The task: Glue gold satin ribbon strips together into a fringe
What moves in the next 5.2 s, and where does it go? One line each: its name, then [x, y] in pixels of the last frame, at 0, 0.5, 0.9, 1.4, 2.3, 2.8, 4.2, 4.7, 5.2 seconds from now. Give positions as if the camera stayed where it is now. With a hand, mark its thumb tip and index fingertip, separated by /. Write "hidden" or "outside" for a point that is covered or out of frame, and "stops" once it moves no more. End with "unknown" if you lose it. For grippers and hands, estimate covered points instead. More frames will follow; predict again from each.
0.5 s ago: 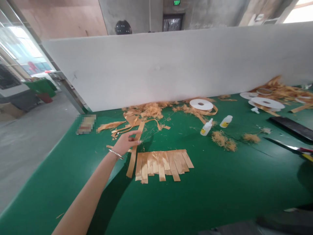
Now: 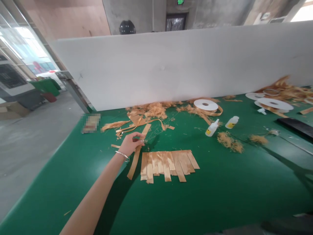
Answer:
long gold satin ribbon strip: [137, 151] [141, 155] [142, 159] [144, 161] stops
left hand: [146, 141]/[144, 137] [147, 145]/[146, 140] [148, 149]/[150, 143] [150, 152]/[153, 141] [152, 153]/[155, 141] [153, 152]/[155, 140] [152, 151]/[154, 139] [153, 153]/[156, 140] [153, 153]/[156, 141]

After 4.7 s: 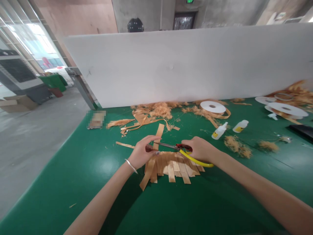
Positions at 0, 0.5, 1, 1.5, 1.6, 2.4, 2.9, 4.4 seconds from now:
scissors with red and yellow handles: [179, 149] [179, 149] [181, 149] [190, 133] [190, 132] [194, 133] stops
long gold satin ribbon strip: [152, 159] [151, 159] [151, 159] [147, 153] stops
short gold satin ribbon piece: hidden hidden hidden [143, 127] [145, 126] [144, 131] [136, 127] [186, 160]
left hand: [158, 152]/[161, 139] [159, 152]/[162, 140] [158, 150]/[160, 138] [144, 135]/[144, 133] [145, 136]/[145, 134] [145, 135]/[145, 133] [134, 132]/[136, 128] [180, 166]/[177, 168]
right hand: [183, 151]/[186, 152] [184, 151]/[186, 154] [186, 152]/[187, 152] [195, 138]/[197, 136] [196, 136]/[197, 132] [166, 106]/[164, 110] [167, 108]/[164, 100] [182, 148]/[185, 151]

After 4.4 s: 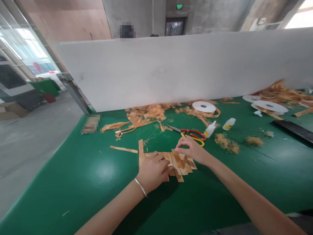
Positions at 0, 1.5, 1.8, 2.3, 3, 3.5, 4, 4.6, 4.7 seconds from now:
short gold satin ribbon piece: [178, 159] [180, 163] stops
left hand: [173, 166]/[170, 168] [175, 175]/[173, 164] [175, 175]/[173, 165] [175, 176]/[173, 165] [176, 176]/[175, 159] [175, 175]/[174, 160] stops
right hand: [174, 148]/[178, 151] [173, 150]/[175, 153] [173, 150]/[175, 153] [173, 150]/[175, 154] [173, 151]/[175, 153] [174, 150]/[175, 153] [178, 157]/[171, 154] stops

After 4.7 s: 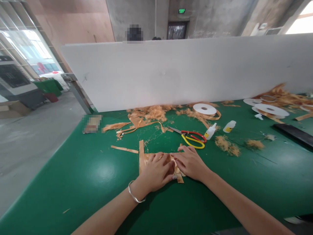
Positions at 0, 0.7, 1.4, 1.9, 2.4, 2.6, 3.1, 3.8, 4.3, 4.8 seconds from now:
scissors with red and yellow handles: [186, 134] [186, 134] [186, 134] [186, 134] [186, 135] [186, 135] [184, 136] [187, 134] [175, 145] [173, 151]
long gold satin ribbon strip: [142, 155] [142, 155] [142, 155] [142, 155] [139, 155] [137, 153] [139, 150] [138, 147] [140, 148] [144, 151]
left hand: [176, 176]/[174, 163] [176, 176]/[175, 163] [167, 163]/[168, 157] [142, 147]/[140, 142] [141, 143]/[135, 144] [139, 140]/[131, 142] [141, 143]/[139, 140] [141, 146]/[141, 138] [143, 147]/[146, 139] [145, 151]/[151, 142]
right hand: [176, 159]/[170, 155] [177, 156]/[172, 154] [178, 138]/[183, 140] [185, 133]/[182, 136] [191, 128]/[199, 139] [191, 129]/[197, 138] [192, 142]/[192, 138] [192, 139]/[192, 133] [175, 149]/[179, 143] [175, 156]/[177, 152]

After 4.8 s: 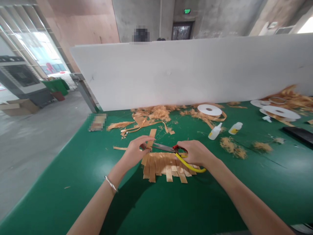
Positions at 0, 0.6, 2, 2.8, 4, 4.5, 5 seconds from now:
scissors with red and yellow handles: [177, 151] [177, 152] [176, 154] [176, 155] [285, 146] [289, 148] [289, 148]
long gold satin ribbon strip: [149, 149] [152, 149] [151, 151] [151, 151] [150, 153] [162, 163] [164, 158]
short gold satin ribbon piece: hidden hidden hidden hidden [151, 134] [168, 143] [247, 140]
left hand: [149, 149]/[155, 141] [151, 151]/[158, 142] [153, 151]/[158, 140] [154, 151]/[158, 140] [154, 148]/[154, 136] [166, 160]/[172, 149] [161, 156]/[169, 153]
right hand: [178, 155]/[181, 152] [179, 156]/[182, 154] [181, 156]/[182, 156] [181, 157]/[184, 158] [281, 141]/[294, 149] [174, 148]/[173, 141] [224, 117]/[220, 136]

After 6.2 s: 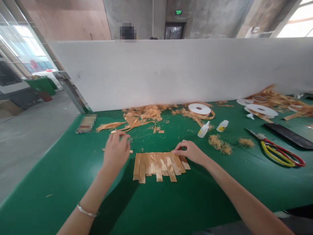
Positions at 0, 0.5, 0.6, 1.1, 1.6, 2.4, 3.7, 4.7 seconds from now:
short gold satin ribbon piece: [176, 156] [179, 160] [179, 161] [178, 162] stops
left hand: [129, 143]/[134, 140] [175, 166]/[180, 162] [173, 168]/[178, 164] [177, 175]/[176, 167] [178, 174]/[173, 162] [178, 173]/[173, 161] [177, 172]/[172, 163] [135, 148]/[133, 136]
right hand: [173, 151]/[176, 154] [175, 149]/[179, 152] [175, 149]/[178, 151] [173, 151]/[176, 153] [173, 151]/[175, 152] [185, 147]/[181, 147] [176, 156]/[172, 159] [180, 150]/[175, 153]

